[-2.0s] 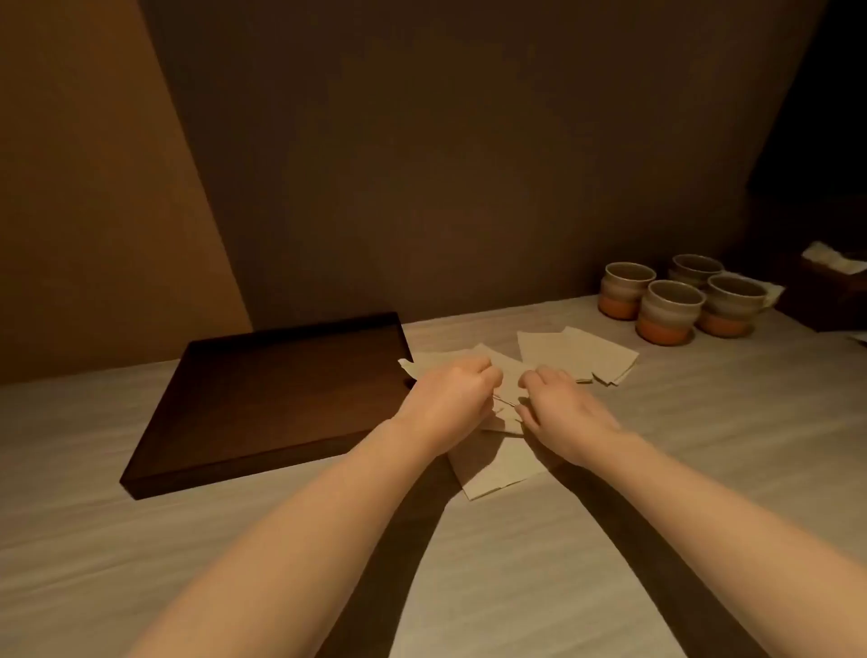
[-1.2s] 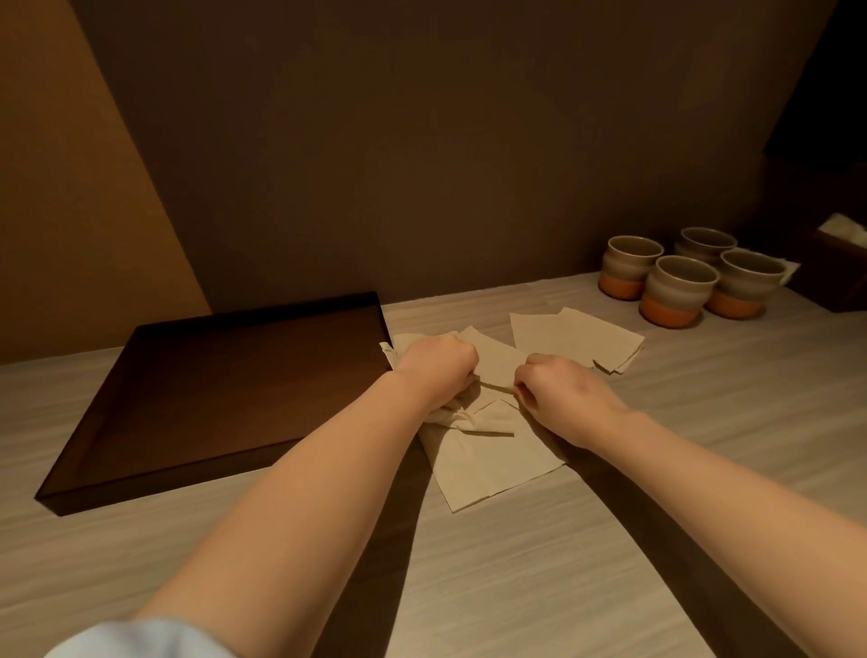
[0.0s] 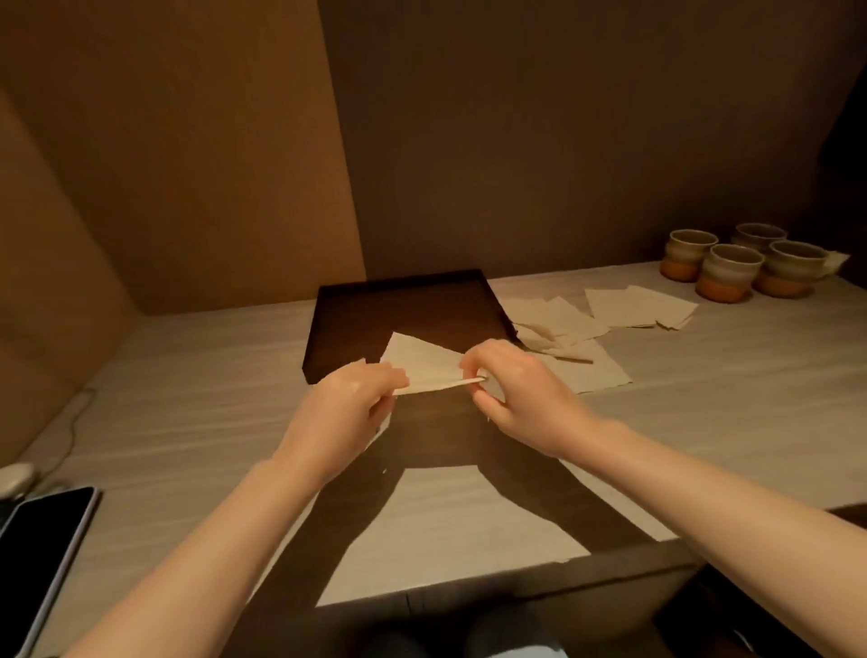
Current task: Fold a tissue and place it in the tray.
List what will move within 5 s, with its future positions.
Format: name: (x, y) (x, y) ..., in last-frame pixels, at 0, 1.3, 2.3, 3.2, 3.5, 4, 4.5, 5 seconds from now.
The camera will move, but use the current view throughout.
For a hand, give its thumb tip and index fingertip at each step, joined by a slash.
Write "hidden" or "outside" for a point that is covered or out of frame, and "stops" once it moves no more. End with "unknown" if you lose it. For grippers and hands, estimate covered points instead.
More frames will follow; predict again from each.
beige paper tissue: (428, 366) (406, 458) (418, 486) (410, 498) (408, 481) (406, 480) (409, 494) (417, 548)
left hand: (387, 399)/(410, 379) (357, 407)/(368, 404) (396, 528)/(406, 488) (373, 530)/(387, 523) (372, 476)/(370, 505) (363, 484)/(356, 457) (411, 567)/(412, 494) (393, 599)/(411, 564)
right hand: (468, 387)/(462, 378) (449, 382)/(454, 400) (456, 518)/(442, 485) (470, 519)/(458, 510) (452, 475)/(470, 497) (454, 466)/(464, 487) (424, 550)/(416, 487) (463, 570)/(447, 560)

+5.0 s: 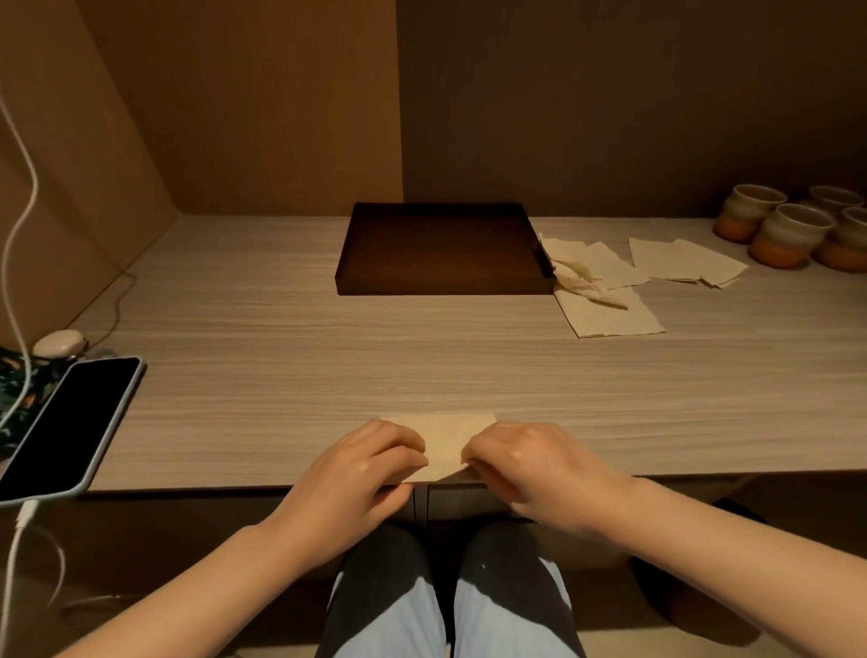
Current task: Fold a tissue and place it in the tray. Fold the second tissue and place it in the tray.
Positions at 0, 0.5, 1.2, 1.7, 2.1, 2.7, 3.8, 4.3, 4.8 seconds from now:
beige paper tissue: (442, 442) (430, 319) (406, 259) (402, 236) (391, 229) (392, 217) (388, 225) stops
beige paper tissue: (569, 255) (569, 255) (569, 255) (569, 255) (569, 255) (569, 255) (590, 265) (557, 226) (461, 373)
beige paper tissue: (610, 265) (610, 265) (610, 265) (610, 265) (610, 265) (610, 265) hidden hidden (426, 360)
left hand: (413, 484)/(432, 459) (390, 310)/(409, 298) (382, 255)/(391, 258) (370, 229)/(373, 235) (374, 235)/(377, 234) (411, 229)/(415, 220) (568, 245)/(564, 255) (518, 209)/(531, 190) (407, 430)/(438, 394)
right hand: (480, 471)/(465, 460) (454, 288)/(441, 279) (428, 261)/(413, 259) (426, 246)/(414, 245) (411, 240)/(405, 236) (447, 231)/(436, 208) (596, 225)/(592, 226) (607, 182)/(598, 178) (510, 403)/(499, 395)

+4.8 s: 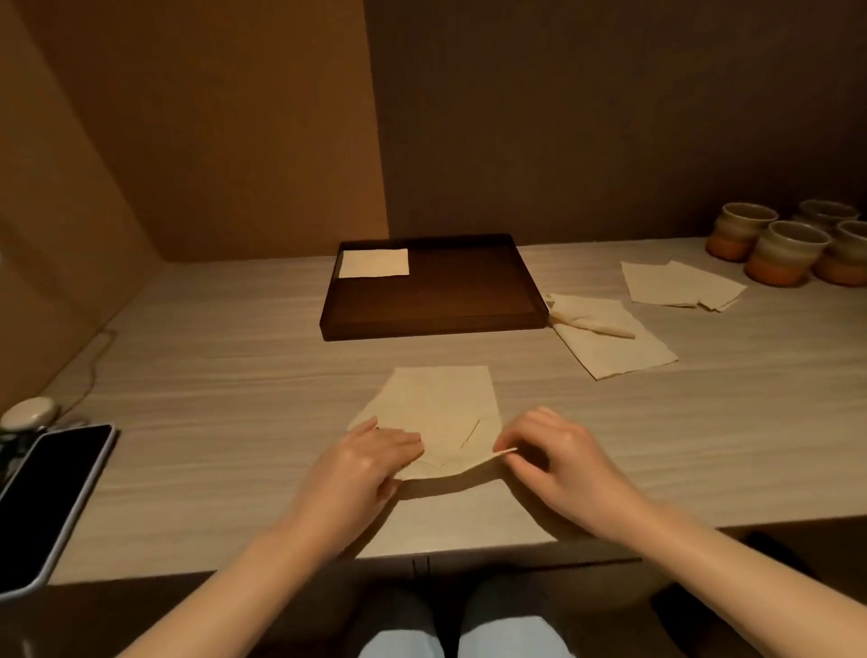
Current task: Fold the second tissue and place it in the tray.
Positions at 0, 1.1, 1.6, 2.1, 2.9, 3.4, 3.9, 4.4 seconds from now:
beige paper tissue: (454, 421) (445, 465) (439, 427) (439, 425) (470, 446) (448, 464) (455, 502) (446, 468)
beige paper tissue: (413, 412) (414, 412) (278, 391) (273, 404) stops
left hand: (397, 490)/(429, 449) (360, 440)/(362, 447) (264, 419)/(271, 428) (425, 526)/(444, 451) (412, 419)/(422, 430) (403, 441)/(396, 378) (376, 582)/(428, 507) (400, 514)/(414, 492)
right hand: (505, 458)/(492, 450) (452, 489)/(456, 456) (447, 476)/(452, 456) (477, 491)/(450, 460) (473, 368)/(479, 379) (477, 408)/(469, 360) (535, 572)/(481, 512) (504, 496)/(492, 495)

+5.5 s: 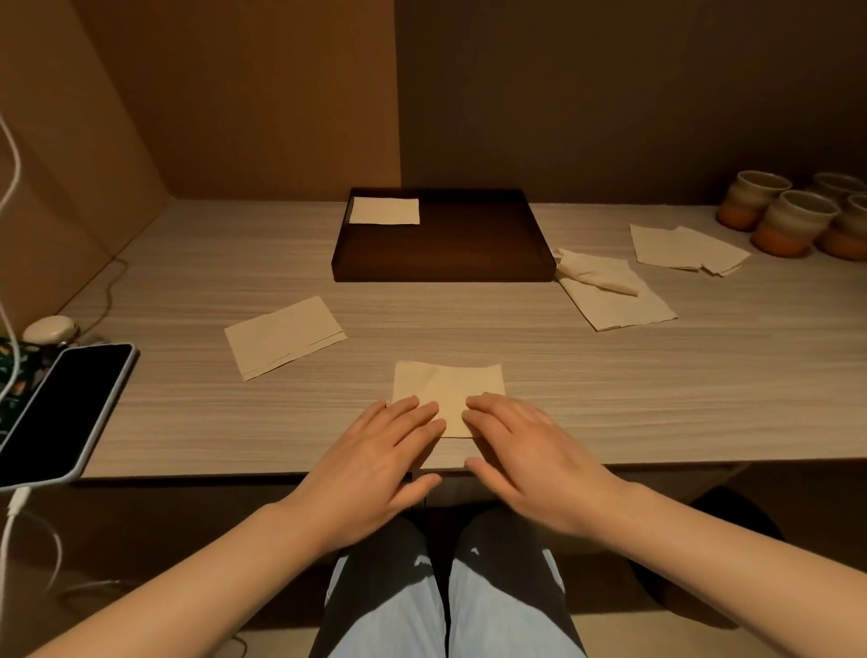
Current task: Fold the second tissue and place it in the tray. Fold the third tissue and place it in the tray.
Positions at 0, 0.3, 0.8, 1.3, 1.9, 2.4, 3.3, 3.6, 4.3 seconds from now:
beige paper tissue: (451, 396) (452, 428) (434, 323) (403, 191) (388, 203) stops
beige paper tissue: (284, 336) (284, 336) (284, 336) (284, 336) (284, 336) (284, 336) (284, 336) (284, 336) (315, 325)
left hand: (441, 473)/(451, 414) (421, 477)/(436, 462) (407, 304)/(418, 297) (375, 189)/(374, 183) (372, 216)/(361, 220) (386, 222)/(362, 211) (377, 218)/(369, 222) (367, 222)/(360, 224) (311, 319)/(318, 310)
right hand: (465, 456)/(459, 406) (490, 483)/(472, 460) (466, 305)/(453, 301) (428, 164)/(422, 161) (408, 222)/(409, 214) (395, 225)/(402, 218) (400, 225)/(407, 219) (400, 227)/(401, 204) (343, 343)/(343, 336)

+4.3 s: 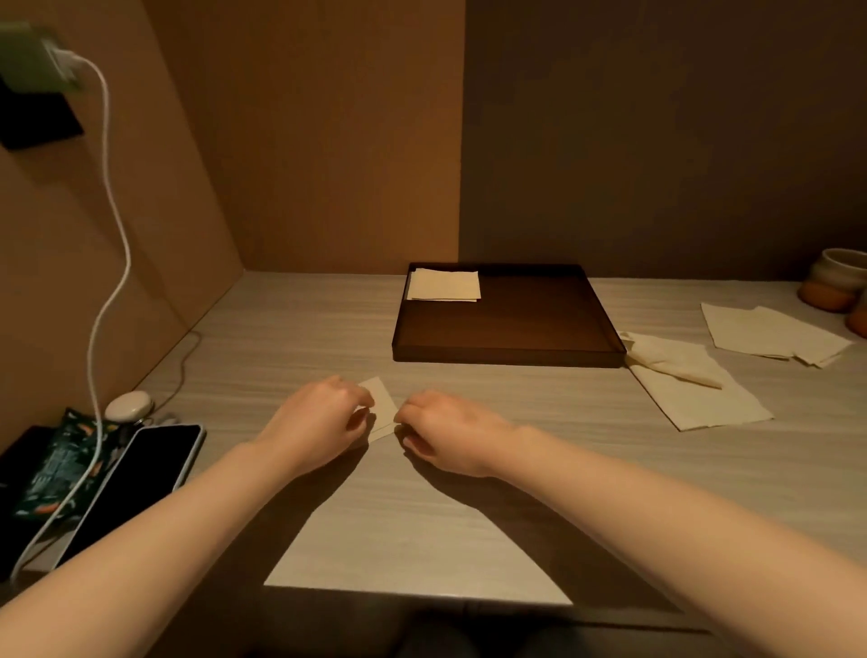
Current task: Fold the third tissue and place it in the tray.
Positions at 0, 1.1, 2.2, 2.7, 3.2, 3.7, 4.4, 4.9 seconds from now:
beige paper tissue: (374, 410) (400, 393) (510, 371) (501, 453) (504, 490) (508, 483) (505, 472) (507, 470)
left hand: (374, 410)/(380, 399) (401, 408)/(413, 363) (506, 373)/(502, 353) (459, 512)/(476, 497) (458, 557)/(482, 525) (471, 489)/(464, 499) (456, 461)/(453, 478) (461, 444)/(453, 461)
right hand: (405, 438)/(404, 428) (412, 380)/(417, 378) (521, 371)/(520, 367) (563, 504)/(524, 477) (575, 547)/(535, 515) (558, 493)/(580, 531) (547, 464)/(562, 485) (558, 461)/(566, 487)

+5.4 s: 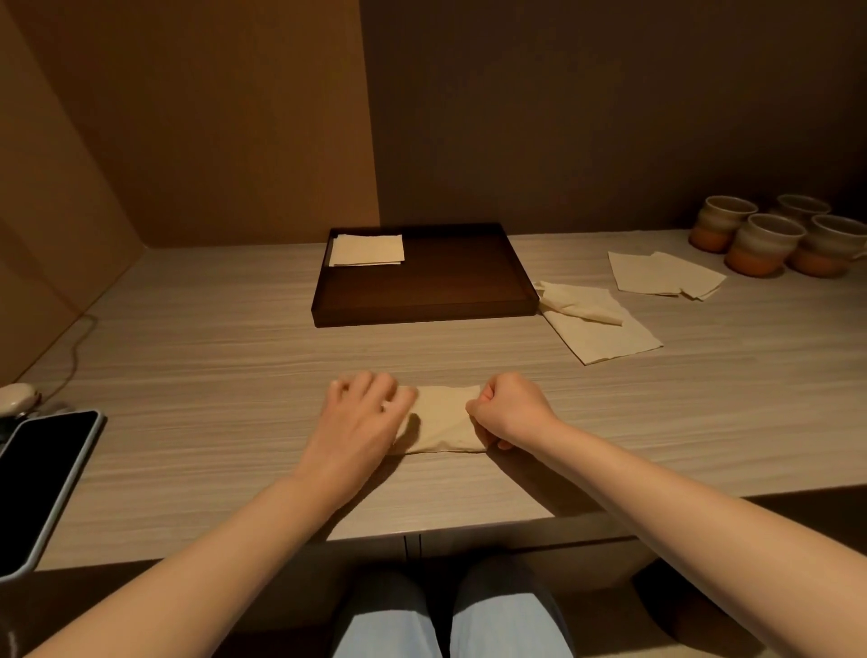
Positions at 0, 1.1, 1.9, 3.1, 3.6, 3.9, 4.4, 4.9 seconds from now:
beige paper tissue: (438, 418) (428, 422) (428, 418) (433, 464) (424, 459) (406, 338) (371, 221) (370, 245)
left hand: (399, 429)/(404, 398) (409, 521)/(418, 435) (463, 502)/(456, 423) (404, 562)/(419, 486) (389, 478)/(404, 469) (365, 333)/(383, 320) (348, 247)/(365, 229) (343, 262)/(351, 266)
right hand: (478, 402)/(479, 423) (465, 504)/(449, 429) (454, 483)/(454, 439) (470, 534)/(460, 489) (453, 445)/(445, 441) (438, 317)/(418, 311) (404, 225)/(382, 220) (405, 259)/(390, 258)

